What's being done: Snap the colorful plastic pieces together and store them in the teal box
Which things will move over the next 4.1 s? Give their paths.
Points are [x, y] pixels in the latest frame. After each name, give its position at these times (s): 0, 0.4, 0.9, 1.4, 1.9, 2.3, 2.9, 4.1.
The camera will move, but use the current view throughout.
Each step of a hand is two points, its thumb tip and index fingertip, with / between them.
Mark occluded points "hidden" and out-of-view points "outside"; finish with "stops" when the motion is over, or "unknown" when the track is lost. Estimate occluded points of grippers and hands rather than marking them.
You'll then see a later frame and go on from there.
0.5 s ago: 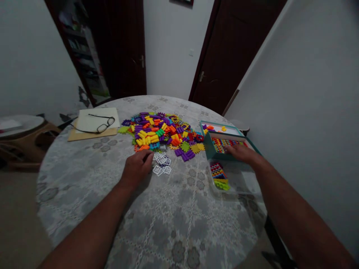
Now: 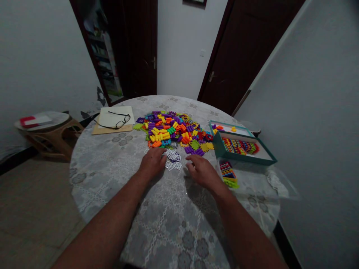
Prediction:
bunch of white lattice pieces: [173, 159] [175, 159] [180, 164] [181, 165] [180, 165] [181, 163] stops
left hand: [164, 156]/[166, 152] [170, 163]/[173, 159] [174, 165]/[177, 162] [174, 168]/[176, 165] [176, 168]/[176, 165] [176, 168]/[178, 165] [179, 169]/[180, 166] [179, 164]/[177, 164]
right hand: [188, 165]/[184, 161] [183, 167]/[179, 160] [186, 168]/[182, 159] [188, 165]/[183, 164] [186, 176]/[184, 171] [185, 168]/[184, 172] [181, 170]/[179, 169] [184, 166]/[181, 159]

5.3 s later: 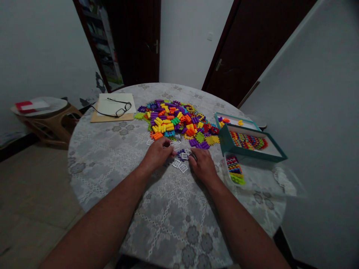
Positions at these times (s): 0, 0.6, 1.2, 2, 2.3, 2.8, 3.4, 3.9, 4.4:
bunch of white lattice pieces: [173, 149] [173, 149] [182, 154] [172, 147] [174, 147] [181, 153] [182, 156] [171, 143] [179, 151]
left hand: [173, 147]/[173, 145] [174, 152]/[176, 149] [181, 157]/[183, 155] [175, 150]/[175, 146] [175, 150]/[175, 146] [180, 155]/[181, 153] [185, 158]/[184, 157] [175, 145]/[174, 143] [181, 152]/[181, 150]
right hand: [191, 156]/[188, 150] [193, 155]/[191, 156] [187, 156]/[186, 156] [185, 160]/[185, 156] [187, 159]/[186, 160] [188, 157]/[187, 159] [188, 155]/[187, 159] [182, 172]/[186, 170] [188, 159]/[187, 160]

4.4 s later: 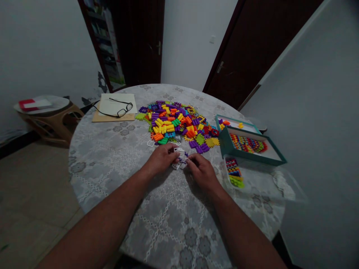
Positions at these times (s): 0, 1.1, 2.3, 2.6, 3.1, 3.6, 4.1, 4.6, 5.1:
bunch of white lattice pieces: [179, 153] [184, 156] [288, 177] [285, 175] [279, 184] stops
left hand: [181, 154]/[181, 152] [185, 160]/[187, 152] [179, 150]/[178, 149] [180, 149]/[177, 148] [177, 147]/[175, 146] [166, 149]/[166, 147] [167, 168]/[167, 161] [167, 155]/[170, 150] [160, 152]/[163, 147]
right hand: [188, 161]/[187, 162] [184, 161]/[183, 155] [296, 182]/[286, 176] [291, 180]/[283, 173] [283, 176]/[275, 171] [194, 194]/[189, 186] [177, 171]/[178, 166] [184, 166]/[181, 167] [177, 170]/[176, 166]

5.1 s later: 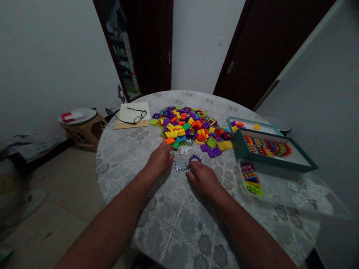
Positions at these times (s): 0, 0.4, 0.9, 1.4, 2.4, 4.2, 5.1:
white lattice square: [189, 170] [192, 172] [193, 173] [195, 167] [198, 158] hidden hidden
white window square: [164, 147] [164, 148] [163, 147] [160, 149] [196, 156] hidden hidden
left hand: [172, 155]/[175, 150] [165, 152]/[165, 147] [163, 152]/[163, 150] [161, 153]/[161, 151] [192, 159]/[196, 158] [175, 142]/[171, 143] unknown
right hand: [189, 173]/[187, 168] [190, 175]/[191, 169] [191, 176]/[193, 172] [194, 169]/[192, 166] [194, 160]/[194, 153] [291, 187]/[284, 192] [286, 187]/[286, 193]

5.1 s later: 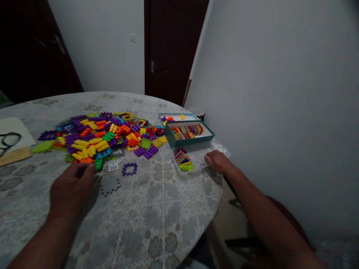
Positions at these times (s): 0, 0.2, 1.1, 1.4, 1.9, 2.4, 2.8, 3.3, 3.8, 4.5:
purple toothed square frame: [130, 170] [130, 170] [131, 172] [133, 173] [124, 175] [128, 173] [124, 171] [111, 173] [112, 173] [122, 174]
gray toothed square tile: [110, 186] [110, 186] [110, 186] [111, 188] [119, 183] [123, 180] [123, 175] [111, 178] [112, 177] [121, 178]
right hand: [205, 156]/[207, 160] [208, 157]/[211, 161] [132, 172]/[130, 164] [135, 169]/[131, 165] [128, 174]/[127, 171] [127, 176]/[128, 170] [127, 175]/[126, 171] [131, 167]/[127, 165] [122, 160]/[120, 159] [130, 172]/[126, 174]

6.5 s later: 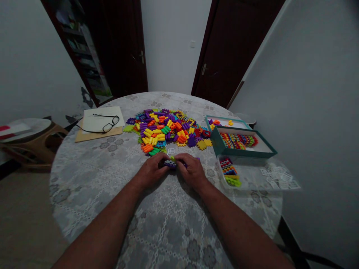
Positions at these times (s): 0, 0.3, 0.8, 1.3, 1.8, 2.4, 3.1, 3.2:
lime green toothed tile: [172, 159] [170, 162] [172, 161] [173, 163] [173, 165] [168, 167] stops
yellow toothed tile: [201, 145] [201, 145] [199, 146] [186, 153] [185, 151] [170, 164] stops
left hand: [167, 168]/[171, 160] [169, 167]/[173, 161] [170, 170]/[172, 163] [170, 171]/[173, 165] [171, 173]/[173, 168] [168, 173]/[174, 165] stops
right hand: [178, 162]/[173, 160] [177, 163]/[172, 162] [190, 152]/[194, 148] [187, 158]/[188, 152] [187, 157]/[183, 148] [175, 167]/[168, 164] [173, 175]/[168, 162] [172, 175]/[167, 162]

